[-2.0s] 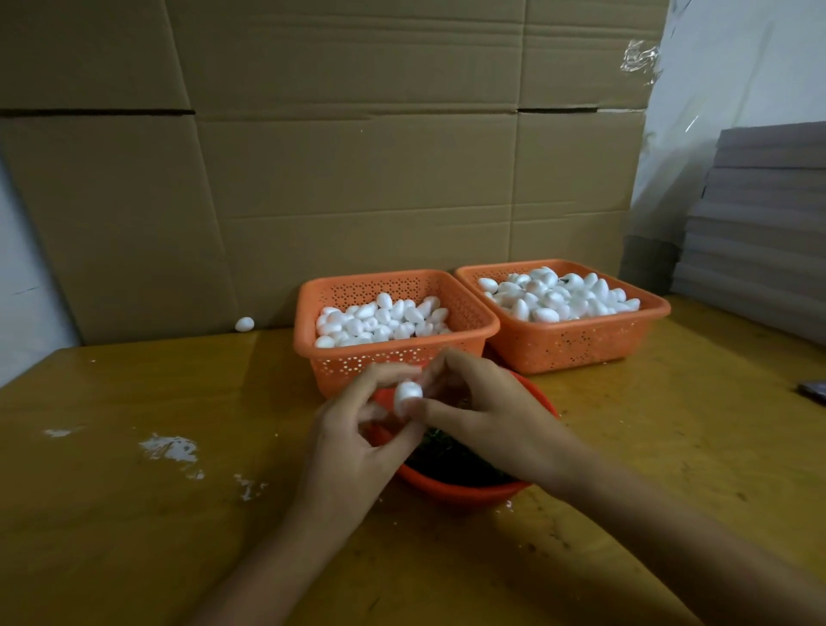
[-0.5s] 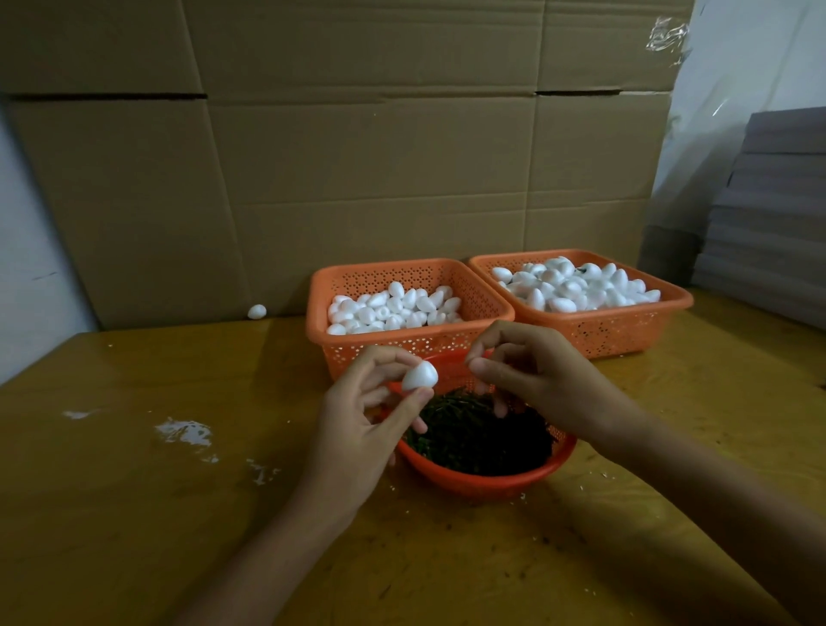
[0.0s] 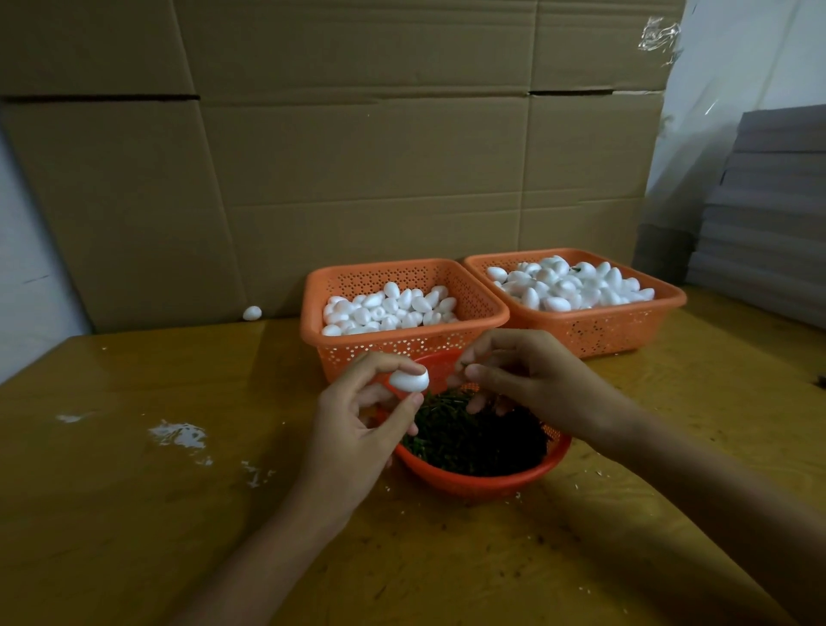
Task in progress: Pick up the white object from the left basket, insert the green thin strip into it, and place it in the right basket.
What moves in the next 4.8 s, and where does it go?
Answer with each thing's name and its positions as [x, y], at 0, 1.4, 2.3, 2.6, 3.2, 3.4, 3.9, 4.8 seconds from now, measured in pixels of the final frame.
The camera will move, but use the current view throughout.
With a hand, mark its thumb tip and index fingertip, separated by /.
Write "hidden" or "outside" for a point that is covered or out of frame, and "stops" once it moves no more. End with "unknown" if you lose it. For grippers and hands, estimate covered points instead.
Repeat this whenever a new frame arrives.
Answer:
white foam egg: [409, 379] [413, 380] [567, 215] hidden hidden hidden hidden hidden
white foam egg: hidden hidden hidden hidden hidden hidden [414, 368] [426, 382]
thin green strip: [457, 372] [445, 382] [581, 217] hidden hidden hidden hidden hidden
left hand: [418, 397]/[420, 376] [422, 383]/[411, 366] [400, 374]/[421, 374] [364, 360]/[387, 370] [378, 364]/[394, 379] [375, 364]/[392, 379] [403, 375]/[410, 339] [432, 387]/[428, 366]
right hand: [472, 374]/[465, 372] [467, 389]/[472, 376] [572, 222]/[583, 211] [568, 241]/[564, 226] [421, 328]/[413, 326] [422, 329]/[411, 326] [411, 392]/[406, 352] [463, 439]/[458, 441]

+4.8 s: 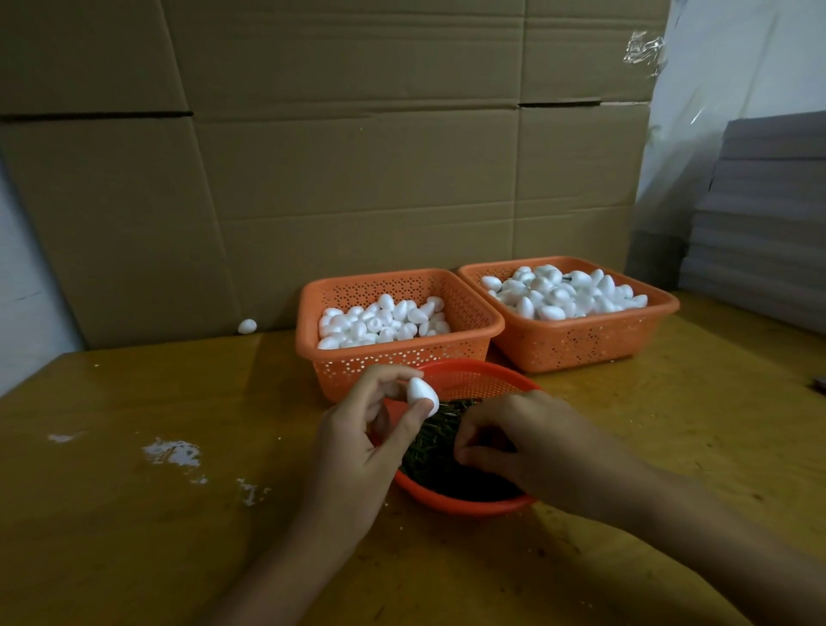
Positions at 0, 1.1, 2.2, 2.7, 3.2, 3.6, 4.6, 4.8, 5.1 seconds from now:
white foam egg: [422, 395] [417, 394] [422, 401] [427, 406] [435, 403] [566, 251] hidden hidden hidden
thin green strip: hidden [465, 385] [447, 408] [449, 413] [455, 411] hidden hidden hidden hidden
left hand: [428, 401]/[424, 379] [426, 403]/[417, 373] [432, 407]/[421, 394] [437, 411]/[427, 401] [441, 409]/[435, 384] [423, 395]/[429, 392] [420, 402]/[425, 394] [419, 402]/[425, 392] [416, 398]/[413, 378]
right hand: [461, 451]/[456, 453] [482, 390]/[474, 388] [459, 413]/[467, 406] [458, 416]/[464, 410] [457, 418]/[464, 410] [581, 251]/[582, 253] unknown

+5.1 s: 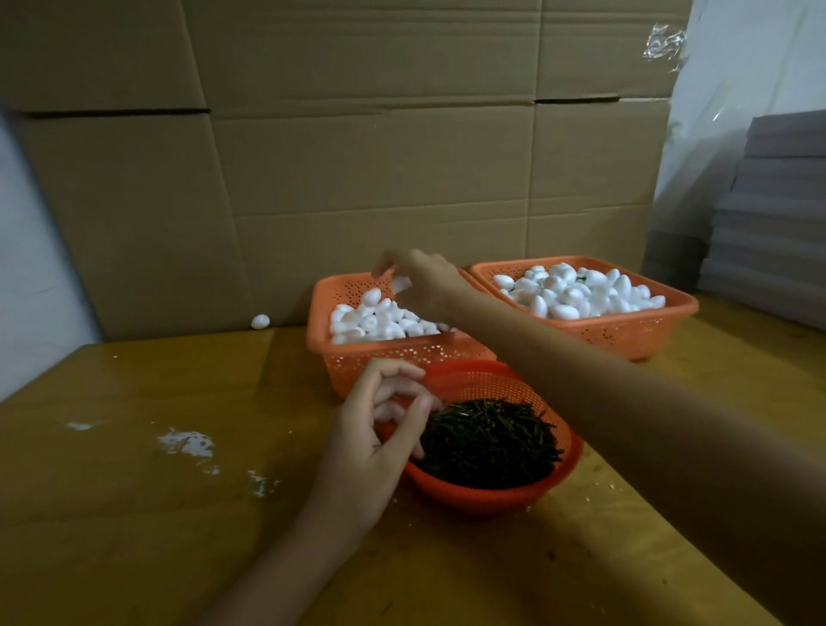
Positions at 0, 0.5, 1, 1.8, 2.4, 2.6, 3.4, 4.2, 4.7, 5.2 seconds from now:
white foam egg: [400, 283] [436, 385] [426, 387] [424, 391] [417, 388] [414, 383] [414, 385] [581, 232] hidden hidden
thin green strip: hidden hidden hidden hidden [459, 406] [465, 383] [441, 384] hidden hidden hidden
left hand: [426, 394]/[424, 374] [441, 413]/[440, 383] [429, 390]/[433, 381] [432, 406]/[424, 383] [437, 391]/[421, 386] [418, 373]/[418, 364] [414, 379]/[405, 377] [450, 416]/[461, 401] [441, 400]/[441, 402] [434, 401]/[437, 401]
right hand: [409, 289]/[382, 273] [447, 396]/[419, 368] [449, 436]/[440, 417] [461, 403]/[465, 378] [474, 407]/[463, 401] [481, 388]/[461, 380] [460, 384]/[464, 383] [581, 228]/[593, 228] [466, 249]/[472, 246] [437, 319]/[419, 309]

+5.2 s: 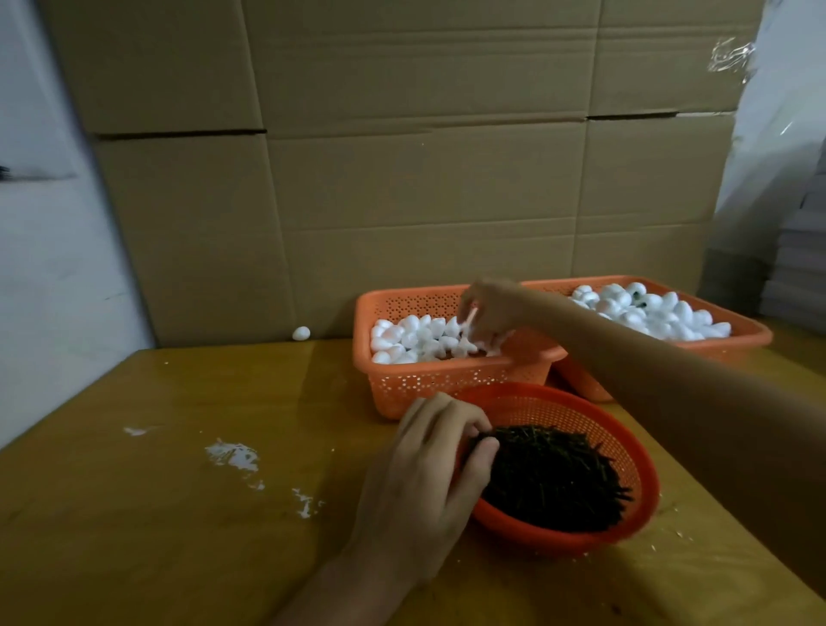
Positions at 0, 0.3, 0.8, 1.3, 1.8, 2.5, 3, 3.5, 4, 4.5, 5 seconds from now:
white foam egg: hidden [498, 364] [484, 414] [480, 425] [476, 415] [477, 428] [481, 435] [479, 425] [478, 423] [495, 439] [636, 257]
thin green strip: hidden hidden hidden hidden [536, 439] [542, 413] [542, 405] [542, 401] [515, 425] [517, 442] hidden
left hand: [490, 433]/[491, 431] [487, 428]/[448, 350] [473, 416]/[485, 381] [482, 442]/[498, 412] [470, 413]/[484, 399] [484, 450]/[483, 402] [496, 451]/[495, 412] [495, 430]/[477, 406] [482, 429]/[466, 409] [508, 445]/[480, 427] [524, 461]/[484, 392]
right hand: [480, 339]/[462, 328] [502, 372]/[495, 338] [547, 495]/[533, 471] [549, 503]/[535, 483] [546, 457]/[541, 440] [556, 415]/[557, 409] [560, 409]/[565, 403] [562, 405]/[566, 392] [534, 433]/[537, 430] [522, 449]/[521, 443] [651, 259]/[653, 272]

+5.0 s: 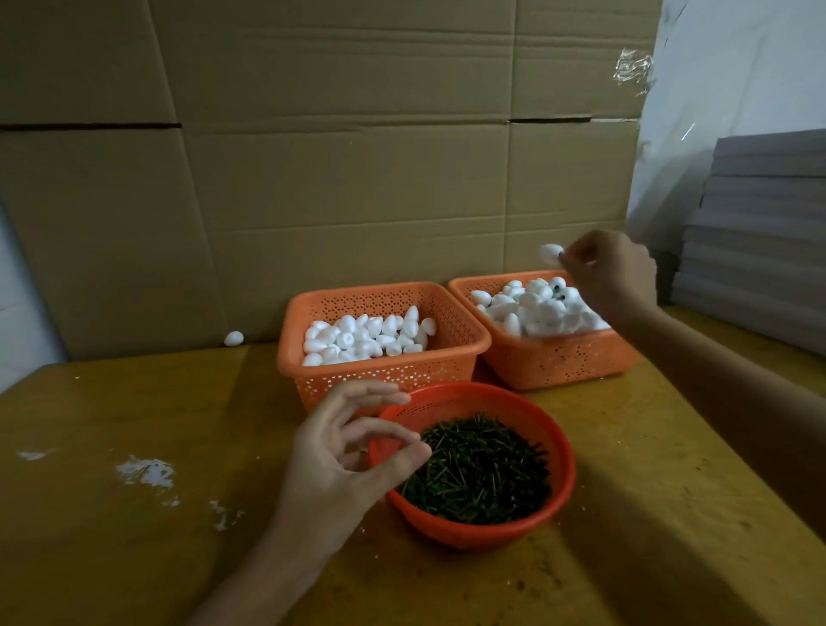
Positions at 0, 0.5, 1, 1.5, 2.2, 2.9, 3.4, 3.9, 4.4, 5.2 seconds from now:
white foam egg: hidden hidden hidden [423, 407] [400, 419] [400, 416] [400, 421] [395, 427] [389, 422] [521, 261]
thin green strip: hidden hidden hidden hidden hidden [445, 439] [445, 431] [447, 433] [428, 429] hidden
left hand: [431, 453]/[397, 389] [432, 453]/[404, 401] [427, 450]/[399, 404] [426, 451]/[391, 361] [404, 432]/[389, 412] [407, 421]/[402, 400] [414, 439]/[395, 415] [415, 446]/[405, 415] [396, 412]/[387, 409] [441, 437]/[386, 363]
right hand: [563, 255]/[567, 267] [394, 348]/[397, 349] [404, 344]/[390, 329] [425, 411]/[417, 387] [470, 485]/[450, 468] [455, 445]/[450, 439] [455, 440]/[450, 432] [456, 442]/[450, 435] [445, 442]/[446, 429] [531, 282]/[536, 277]

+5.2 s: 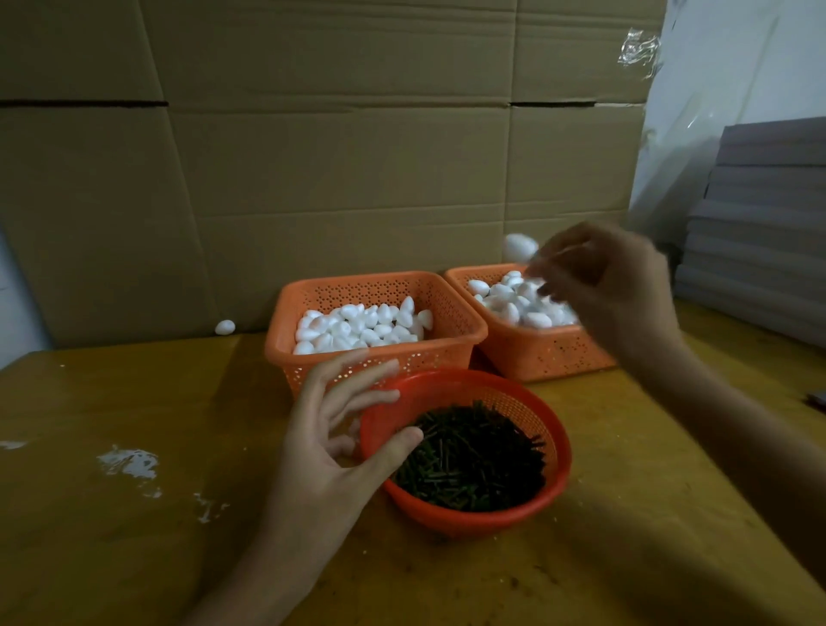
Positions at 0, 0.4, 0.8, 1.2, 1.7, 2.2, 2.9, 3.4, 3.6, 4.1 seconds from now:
white foam egg: hidden hidden hidden [396, 294] [391, 408] [405, 421] [398, 418] [400, 418] [399, 418] [403, 425]
thin green strip: hidden hidden hidden hidden hidden hidden [449, 400] [438, 404] [438, 400] [426, 421]
left hand: [432, 429]/[376, 350] [391, 414]/[370, 382] [381, 413]/[375, 395] [392, 410]/[354, 338] [409, 424]/[398, 389] [415, 435]/[413, 406] [411, 435]/[396, 400] [409, 432]/[397, 403] [403, 437]/[398, 402] [410, 447]/[404, 407]
right hand: [531, 268]/[535, 263] [478, 239]/[488, 239] [403, 337]/[393, 331] [383, 305]/[391, 294] [435, 400]/[437, 396] [464, 457]/[451, 441] [468, 416]/[463, 380] [456, 413]/[455, 386] [459, 409]/[456, 381] [437, 425]/[432, 403]

